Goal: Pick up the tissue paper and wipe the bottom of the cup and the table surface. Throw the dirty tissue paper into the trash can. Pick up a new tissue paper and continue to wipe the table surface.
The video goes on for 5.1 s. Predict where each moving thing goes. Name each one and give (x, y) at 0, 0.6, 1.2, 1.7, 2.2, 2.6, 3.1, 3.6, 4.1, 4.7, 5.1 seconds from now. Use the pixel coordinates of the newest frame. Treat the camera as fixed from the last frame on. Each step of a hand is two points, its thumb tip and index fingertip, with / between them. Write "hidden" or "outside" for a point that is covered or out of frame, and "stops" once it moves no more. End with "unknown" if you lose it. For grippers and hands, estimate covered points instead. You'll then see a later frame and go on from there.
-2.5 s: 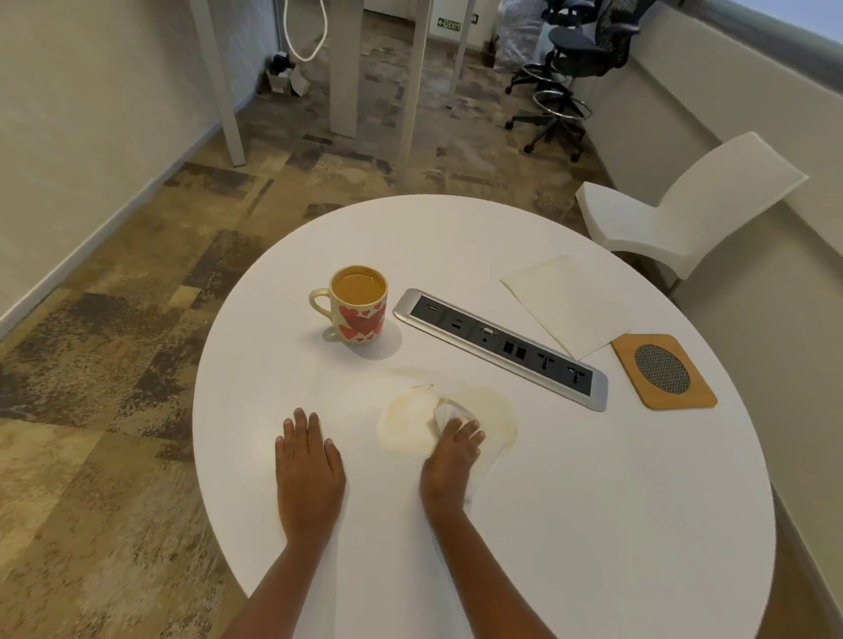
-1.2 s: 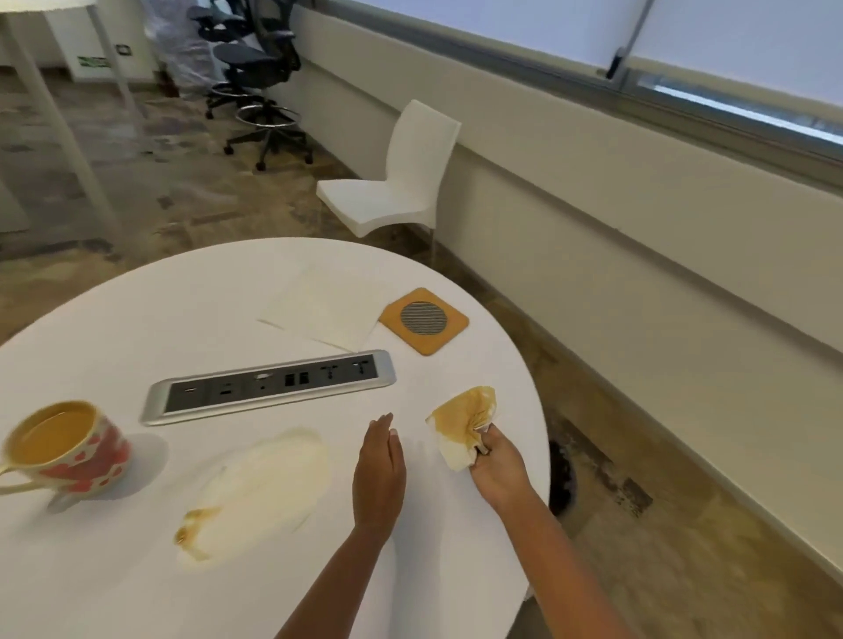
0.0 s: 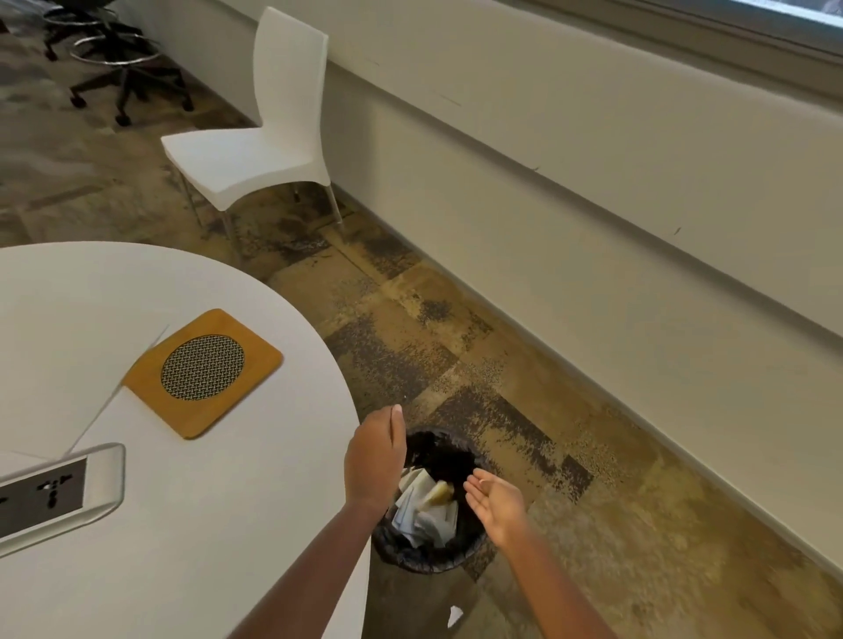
white tissue sheet: (72, 375) (72, 375) (72, 375) (57, 362) (0, 404) outside (8, 408) outside outside outside outside
left hand: (395, 405)/(402, 429) (187, 423)/(185, 416) (9, 468)/outside outside/(3, 416) outside outside outside outside outside outside outside
right hand: (482, 493)/(478, 482) (323, 394)/(305, 385) (59, 431)/(63, 389) (78, 406)/(77, 402) outside outside/(27, 225) (106, 413)/(114, 390) (93, 465)/(68, 450) outside outside outside

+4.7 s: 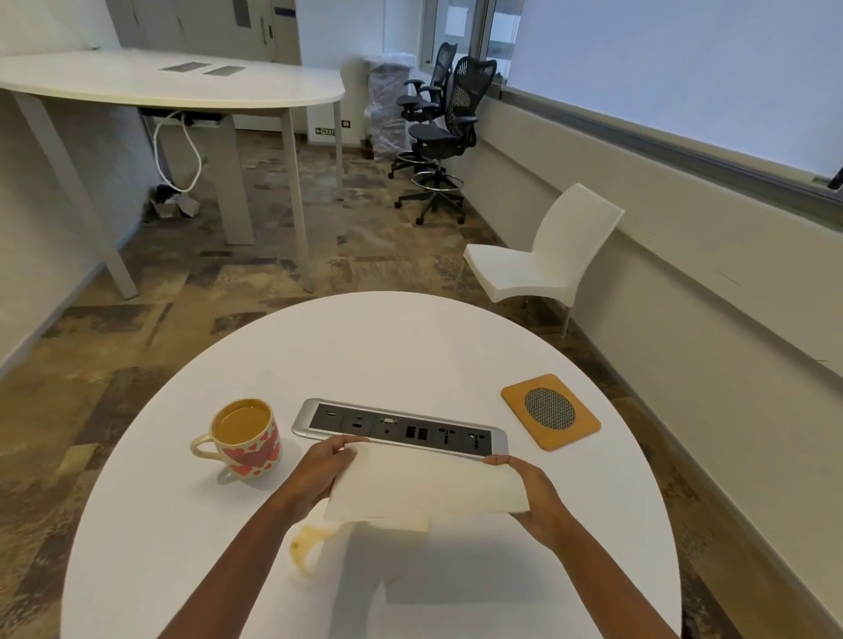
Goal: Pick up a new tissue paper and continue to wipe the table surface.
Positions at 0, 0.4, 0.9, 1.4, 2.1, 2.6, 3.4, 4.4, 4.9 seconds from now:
white tissue sheet: (427, 485) (404, 490) (374, 508) (386, 476) (387, 519) (388, 518) (474, 516) (312, 534) (355, 460)
left hand: (352, 449)/(370, 444) (348, 444)/(347, 464) (386, 469)/(388, 472) (368, 454)/(377, 454) (350, 481)/(366, 486) (357, 477)/(365, 471) (256, 513)/(248, 510) (233, 511)/(235, 513) (224, 517)/(224, 513)
right hand: (496, 463)/(484, 462) (460, 460)/(453, 447) (418, 431)/(411, 420) (412, 441)/(386, 443) (410, 495)/(405, 497) (435, 455)/(387, 477) (446, 524)/(458, 486) (312, 564)/(299, 529) (346, 468)/(352, 444)

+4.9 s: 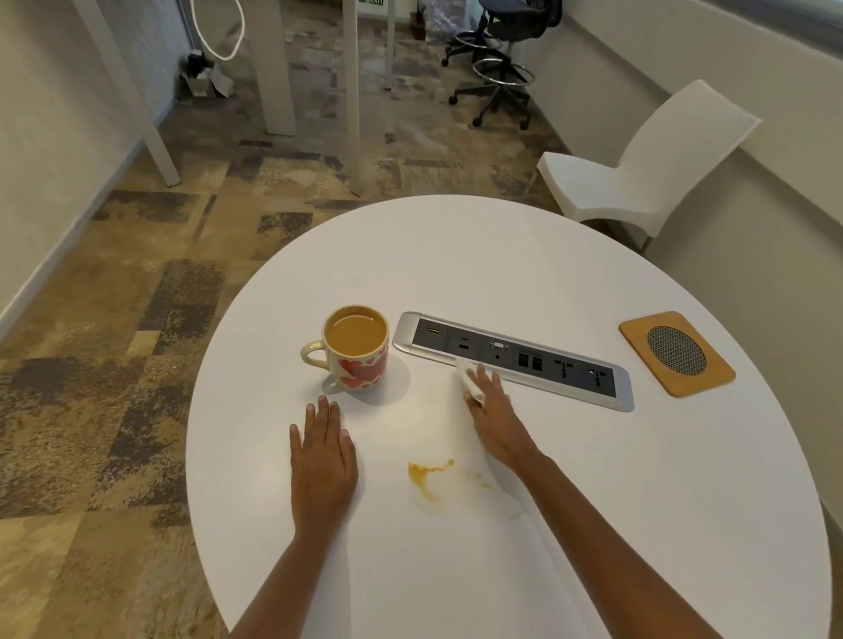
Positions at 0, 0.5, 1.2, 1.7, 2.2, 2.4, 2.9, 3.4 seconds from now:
white tissue sheet: (477, 386) (418, 415) (488, 470) (551, 505) (434, 507) (428, 504) (424, 455) (436, 461)
left hand: (344, 430)/(333, 423) (352, 444)/(342, 416) (385, 510)/(386, 477) (381, 514)/(371, 466) (379, 512)/(363, 459) (371, 506)/(357, 457) (340, 506)/(326, 458) (341, 505)/(329, 460)
right hand: (465, 393)/(466, 367) (392, 437)/(381, 403) (518, 496)/(469, 473) (526, 527)/(524, 470) (380, 504)/(404, 468) (384, 506)/(390, 467) (455, 439)/(433, 431) (473, 471)/(457, 421)

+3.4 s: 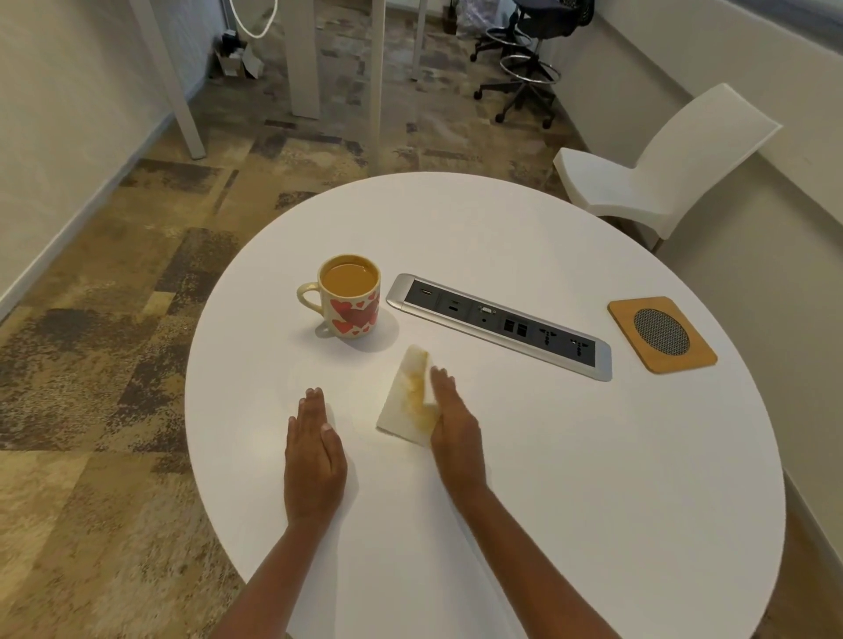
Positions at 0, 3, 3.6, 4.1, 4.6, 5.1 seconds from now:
white tissue sheet: (412, 399) (417, 466) (397, 441) (390, 451) (371, 395) (436, 363)
left hand: (321, 427)/(315, 390) (325, 426)/(320, 405) (417, 473)/(398, 467) (415, 490)/(398, 460) (396, 386)/(375, 352) (460, 372)/(452, 332)
right hand: (446, 411)/(436, 366) (385, 462)/(378, 429) (434, 441)/(419, 432) (465, 444)/(455, 426) (530, 431)/(543, 408) (557, 429)/(571, 417)

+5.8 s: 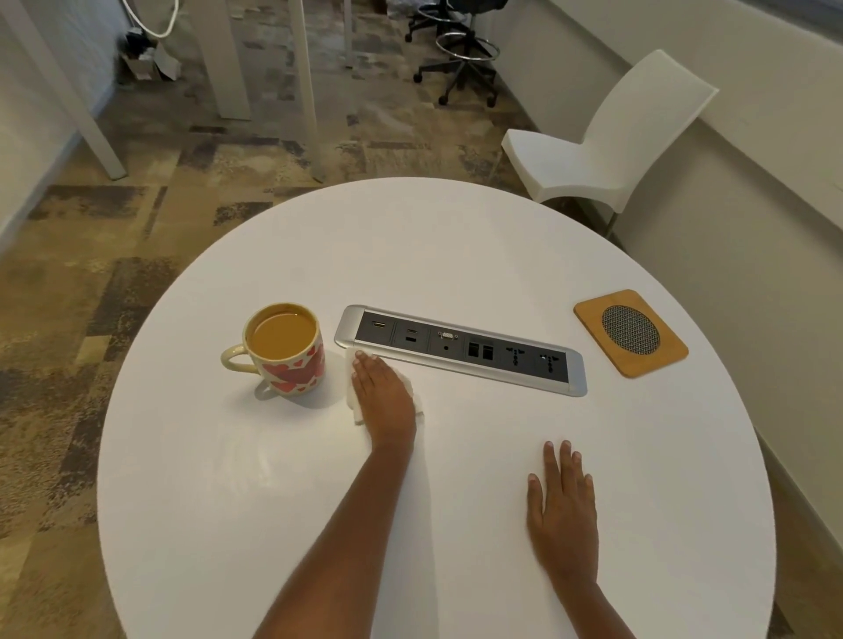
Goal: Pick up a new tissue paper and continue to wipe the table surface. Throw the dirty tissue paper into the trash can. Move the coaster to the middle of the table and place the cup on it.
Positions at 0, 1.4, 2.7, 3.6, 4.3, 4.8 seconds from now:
white tissue sheet: (379, 391) (297, 490) (607, 487) outside (733, 535) (733, 535)
left hand: (381, 379)/(358, 352) (331, 524)/(308, 489) (618, 477)/(642, 476) (738, 478)/(732, 458) (719, 448)/(714, 426) (640, 375)/(631, 357)
right hand: (537, 478)/(550, 445) (531, 488)/(543, 451) (664, 491)/(633, 470) outside (824, 521)/(816, 505) (753, 390)/(741, 373)

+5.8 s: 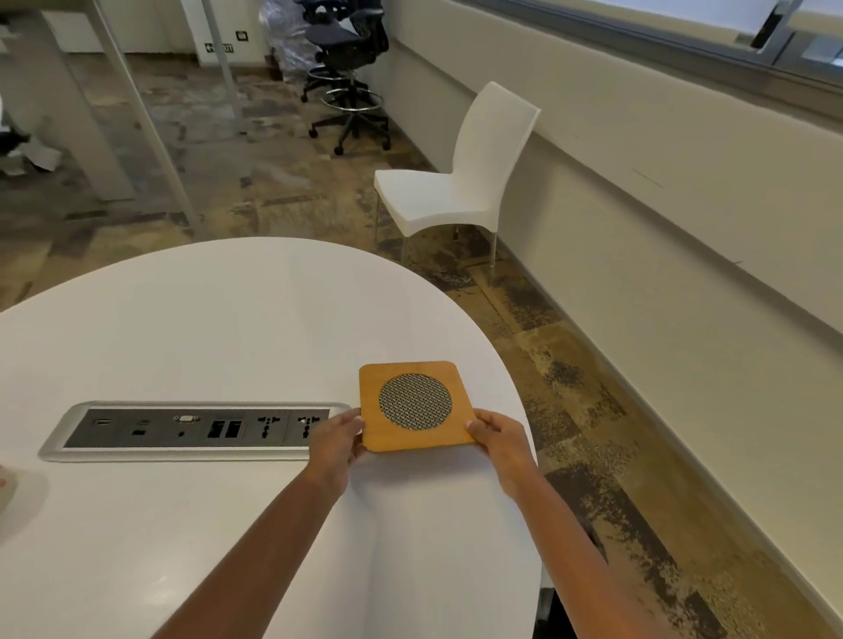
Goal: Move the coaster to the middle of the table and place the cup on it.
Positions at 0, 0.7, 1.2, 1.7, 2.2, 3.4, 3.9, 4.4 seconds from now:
square wooden coaster with mesh center: (415, 403) (224, 501) (110, 566) (106, 582) (94, 595) stops
mug with red hearts: (5, 487) (5, 487) (5, 487) (5, 487) (5, 487) (9, 476) (62, 473) (122, 515)
left hand: (362, 422)/(367, 412) (141, 519)/(153, 517) (12, 587)/(29, 579) (6, 602)/(19, 592) outside outside outside outside
right hand: (467, 426)/(462, 414) (266, 551)/(278, 524) (139, 630)/(167, 596) outside/(168, 619) (128, 606)/(142, 563) outside outside outside/(63, 479)

